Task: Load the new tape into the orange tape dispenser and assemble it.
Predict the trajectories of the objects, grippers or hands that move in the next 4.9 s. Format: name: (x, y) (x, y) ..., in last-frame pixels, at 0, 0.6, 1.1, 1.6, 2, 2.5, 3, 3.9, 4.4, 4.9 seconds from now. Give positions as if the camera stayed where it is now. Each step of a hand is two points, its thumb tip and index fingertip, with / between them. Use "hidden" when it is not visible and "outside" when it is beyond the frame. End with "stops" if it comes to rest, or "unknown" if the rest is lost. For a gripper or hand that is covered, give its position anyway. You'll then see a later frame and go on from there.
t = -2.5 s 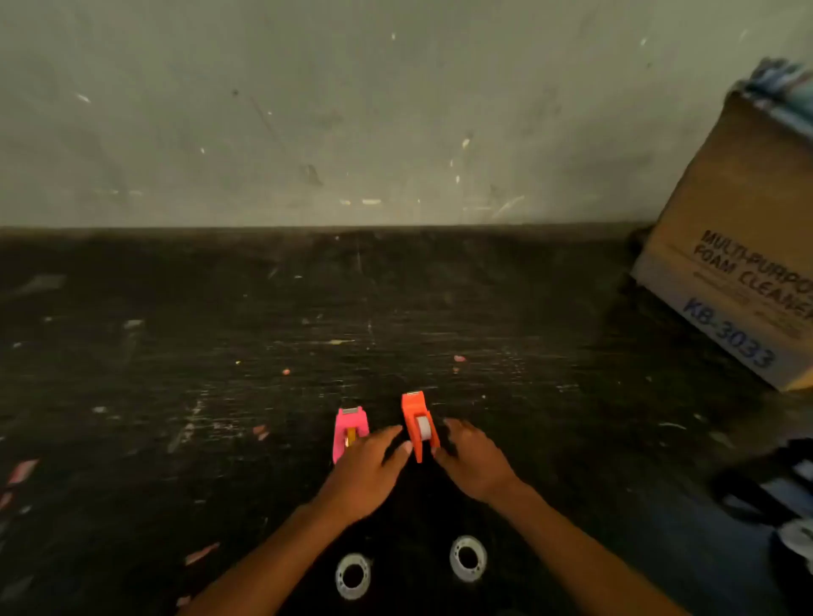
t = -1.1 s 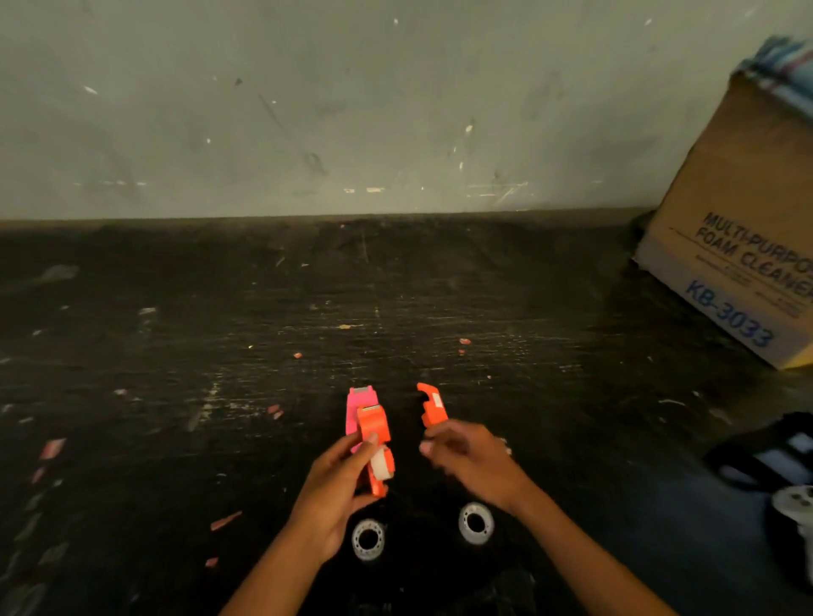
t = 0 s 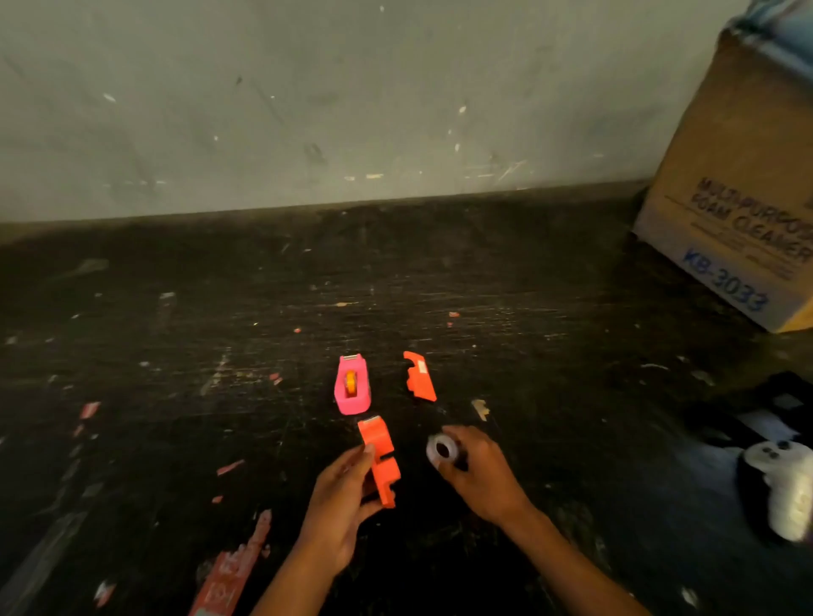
orange tape dispenser body: (380, 458) (371, 450) (335, 447) (392, 468) (403, 474) (393, 451) (404, 449) (414, 453) (406, 443) (417, 412)
orange dispenser side cover: (420, 377) (420, 377) (410, 383) (418, 464) (423, 474) (409, 455) (418, 454) (428, 458) (417, 447) (426, 417)
clear tape roll: (442, 450) (379, 459) (341, 457) (396, 482) (409, 495) (395, 475) (405, 476) (414, 479) (404, 460) (417, 420)
left hand: (377, 449)/(385, 448) (367, 442)/(379, 439) (326, 439)/(340, 438) (387, 459)/(402, 457) (399, 465)/(408, 454) (385, 443)/(401, 428) (399, 438)/(410, 416) (429, 455)/(413, 408) (415, 434)/(399, 405) (424, 404)/(431, 405)
right hand: (437, 460)/(441, 429) (403, 427)/(396, 415) (403, 388)/(414, 364) (414, 471)/(406, 438) (419, 488)/(412, 450) (408, 473)/(401, 437) (405, 461)/(395, 443) (425, 394)/(420, 401) (432, 389)/(420, 391) (424, 417)/(413, 404)

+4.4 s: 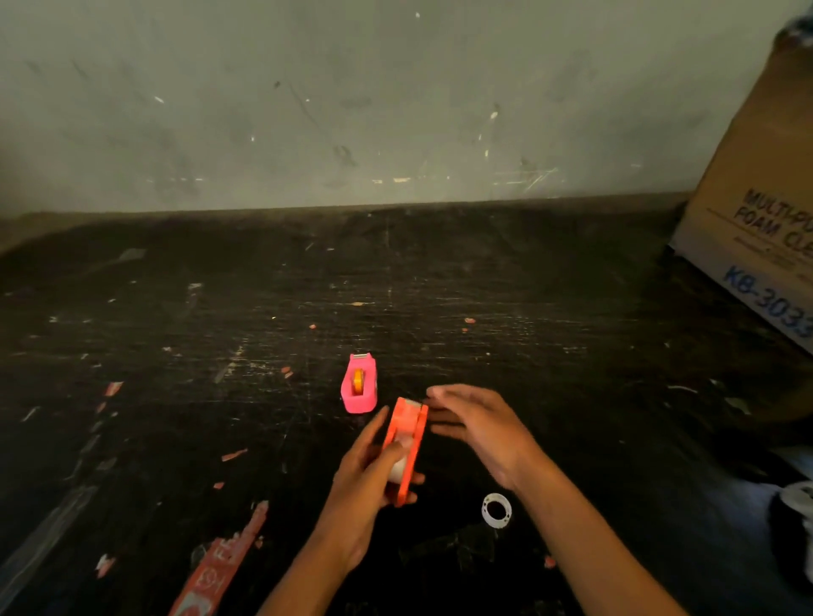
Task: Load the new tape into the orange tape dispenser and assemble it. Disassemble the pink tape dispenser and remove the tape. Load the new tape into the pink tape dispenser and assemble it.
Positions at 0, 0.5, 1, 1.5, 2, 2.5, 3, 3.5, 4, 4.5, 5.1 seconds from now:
orange tape dispenser body: (404, 447) (419, 417) (418, 369) stops
orange dispenser side cover: (414, 452) (428, 420) (426, 370) stops
clear tape roll: (399, 464) (418, 425) (417, 369) (416, 373) stops
clear tape roll: (345, 480) (345, 480) (345, 480) (345, 480) (345, 480) (345, 480) (345, 480) (346, 480) (307, 467) (306, 453) (330, 387)
yellow tape roll: (358, 381) (358, 381) (358, 381) (357, 380) (370, 403) (385, 430) (401, 491) hidden hidden hidden (403, 504)
small clear plastic spindle: hidden hidden hidden hidden hidden (370, 429) (329, 474) (284, 485) (298, 468) (299, 454) (328, 387)
left hand: (411, 437)/(399, 407) (425, 409)/(433, 410) (423, 359)/(431, 370) (369, 392)/(355, 367) (371, 399)/(357, 375) (372, 433)/(389, 435) (321, 465)/(333, 459) (276, 487)/(289, 474) (291, 475)/(302, 458) (296, 451)/(309, 440) (335, 391)/(336, 391)
right hand: (433, 393)/(420, 394) (424, 422)/(412, 407) (425, 371)/(409, 362) (400, 351)/(396, 341) (351, 365)/(361, 365) (374, 437)/(370, 429) (396, 497)/(388, 491) (322, 484)/(353, 446) (304, 484)/(302, 447) (302, 469)/(300, 431) (330, 403)/(320, 381)

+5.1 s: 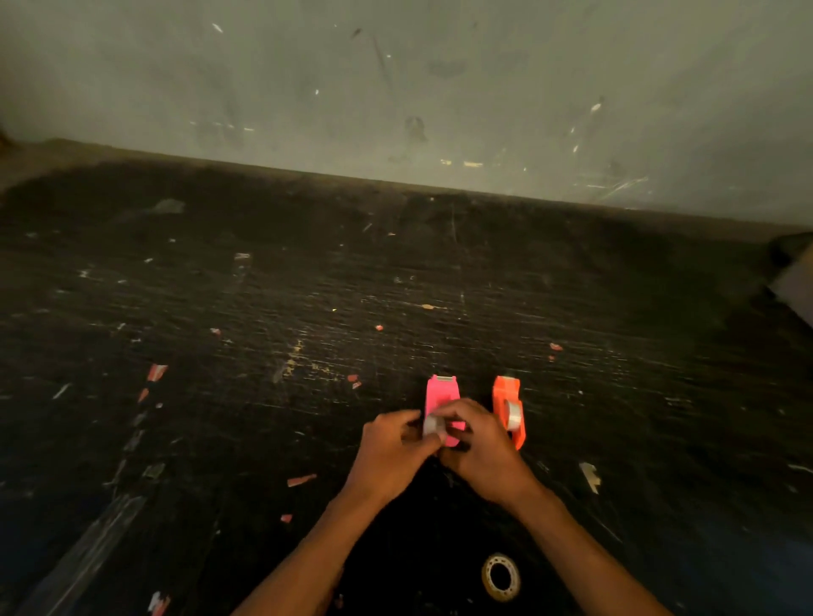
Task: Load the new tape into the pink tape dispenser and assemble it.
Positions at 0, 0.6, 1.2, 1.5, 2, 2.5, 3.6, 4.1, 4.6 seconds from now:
pink tape dispenser: (443, 406) (442, 413) (442, 413) (445, 414) (446, 413) (446, 413) (457, 409) stops
white tape roll: (610, 595) (610, 595) (610, 595) (610, 595) (610, 595) (610, 595) (610, 595) (610, 595) (495, 529)
clear tape roll: (434, 428) (448, 408) (445, 410) (446, 410) (446, 412) (445, 412) (457, 406) stops
yellow tape roll: (500, 577) (500, 577) (500, 577) (500, 577) (500, 577) (500, 577) (500, 577) (499, 577) (432, 510)
left hand: (441, 434)/(445, 438) (463, 433)/(451, 401) (460, 434)/(453, 409) (456, 432)/(452, 396) (456, 430)/(456, 386) (457, 429)/(454, 386) (466, 426)/(462, 386) (519, 581)/(516, 517) (448, 527)/(451, 478)
right hand: (431, 447)/(427, 422) (445, 421)/(448, 406) (443, 408)/(441, 410) (453, 395)/(440, 393) (451, 380)/(443, 375) (448, 368)/(441, 365) (494, 372)/(484, 375) (589, 582)/(589, 549) (492, 545)/(485, 499)

